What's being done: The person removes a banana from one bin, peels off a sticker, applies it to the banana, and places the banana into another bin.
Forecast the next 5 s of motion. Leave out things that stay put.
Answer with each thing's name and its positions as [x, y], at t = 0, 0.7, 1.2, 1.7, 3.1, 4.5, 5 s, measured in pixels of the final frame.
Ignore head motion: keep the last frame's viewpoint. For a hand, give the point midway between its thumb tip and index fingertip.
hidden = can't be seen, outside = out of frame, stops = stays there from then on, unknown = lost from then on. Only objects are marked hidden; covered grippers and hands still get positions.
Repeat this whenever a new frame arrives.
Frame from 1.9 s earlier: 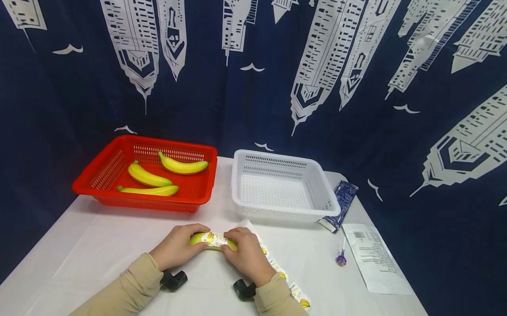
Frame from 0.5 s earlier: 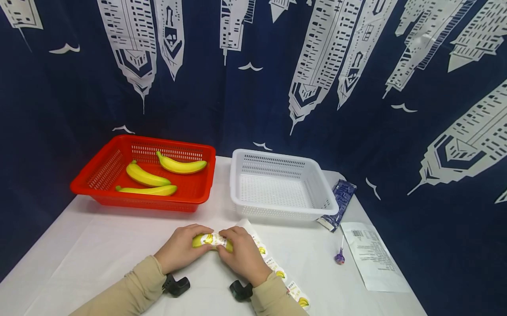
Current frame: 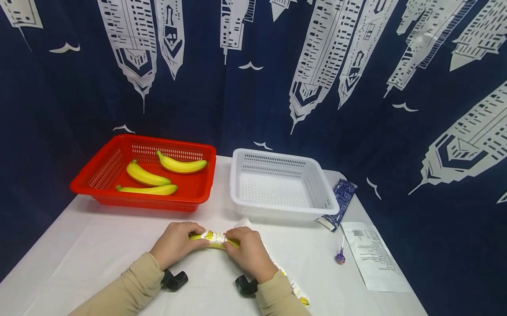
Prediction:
yellow banana with sticker: [214, 240] [218, 243] [228, 250] [242, 251] [266, 173] [256, 178] [256, 177]
left hand: [214, 239] [215, 237] [229, 213] [241, 200] stops
right hand: [229, 241] [239, 245] [252, 252] [264, 254] [285, 175] [274, 180] [275, 181]

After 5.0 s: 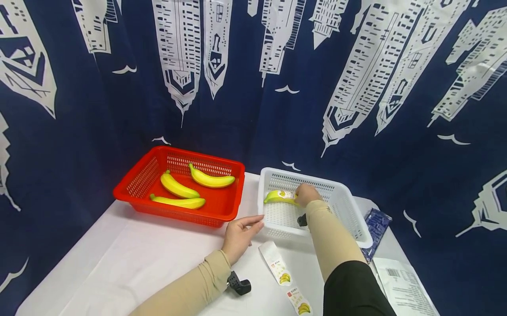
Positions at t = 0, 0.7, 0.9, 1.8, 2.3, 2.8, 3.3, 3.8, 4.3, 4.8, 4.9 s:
left hand: [269, 220] [269, 222] [269, 221] [268, 228] [198, 200] [191, 202] [191, 203] [190, 186] [187, 152] [196, 163] [197, 162]
right hand: [303, 201] [303, 178] [298, 193] [263, 241] [258, 242] [249, 226] [239, 219] stops

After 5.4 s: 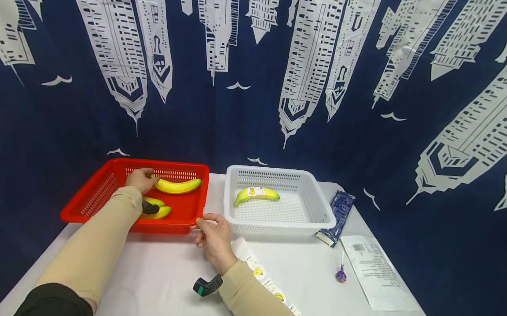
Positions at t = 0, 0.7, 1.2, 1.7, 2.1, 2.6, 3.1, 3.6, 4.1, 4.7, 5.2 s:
yellow banana: [176, 187] [176, 188] [176, 186] [171, 182] [174, 166] [198, 221] [197, 246] [199, 259] [192, 272] [188, 277] [181, 278]
left hand: [161, 175] [159, 181] [158, 177] [155, 170] [154, 159] [176, 210] [180, 229] [187, 240] [193, 257] [197, 267] [198, 266]
right hand: [205, 218] [204, 218] [205, 218] [203, 218] [203, 219] [204, 225] [224, 233] [245, 246] [238, 266] [237, 274] [235, 270]

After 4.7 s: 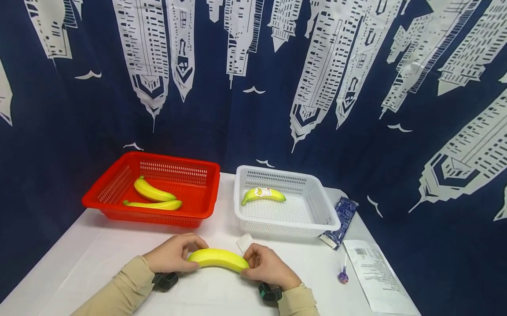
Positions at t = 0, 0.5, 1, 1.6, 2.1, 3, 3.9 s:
yellow banana: [216, 258] [210, 256] [211, 257] [200, 256] stops
white strip of banana stickers: [246, 243] [246, 243] [246, 243] [246, 243] [252, 262] [192, 265] [202, 260]
white banana-print sticker: hidden hidden hidden [259, 261] [259, 260] [218, 254] [211, 242]
left hand: [209, 258] [210, 258] [212, 251] [211, 248] [211, 246] [223, 251] [215, 238]
right hand: [247, 268] [245, 264] [245, 263] [268, 247] [265, 249] [231, 241] [224, 254]

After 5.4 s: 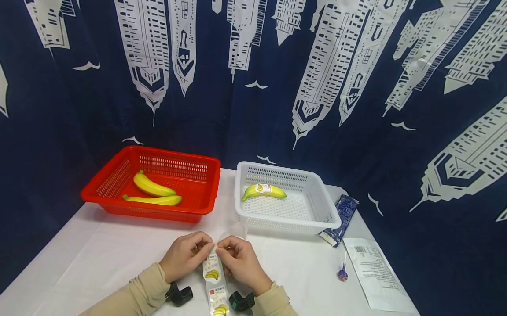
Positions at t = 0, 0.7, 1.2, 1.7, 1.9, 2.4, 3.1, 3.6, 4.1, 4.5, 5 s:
white strip of banana stickers: [214, 276] [214, 277] [211, 280] [215, 280] [218, 280] [226, 276] [238, 272] [239, 270] [242, 269] [244, 267] [248, 264]
right hand: [222, 251] [221, 253] [217, 258] [219, 259] [223, 259] [227, 257] [238, 258] [242, 257] [245, 258] [248, 257] [252, 254]

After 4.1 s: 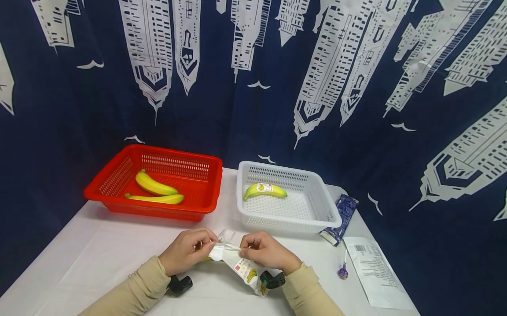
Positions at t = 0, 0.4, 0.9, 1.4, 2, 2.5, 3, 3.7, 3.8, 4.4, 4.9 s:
white strip of banana stickers: [246, 267] [248, 265] [252, 262] [256, 259] [260, 257] [273, 249] [273, 239] [278, 236] stops
white banana-print sticker: [219, 250] [219, 250] [219, 250] [221, 251] [221, 251] [208, 232] [217, 244] [217, 236] [220, 239] [225, 247] [223, 246]
left hand: [215, 248] [218, 248] [215, 248] [215, 249] [216, 249] [205, 233] [214, 241] [218, 241] [220, 243] [225, 248] [224, 243]
right hand: [248, 257] [251, 256] [255, 253] [260, 251] [266, 250] [280, 245] [284, 237] [249, 229] [246, 231] [235, 245] [236, 244]

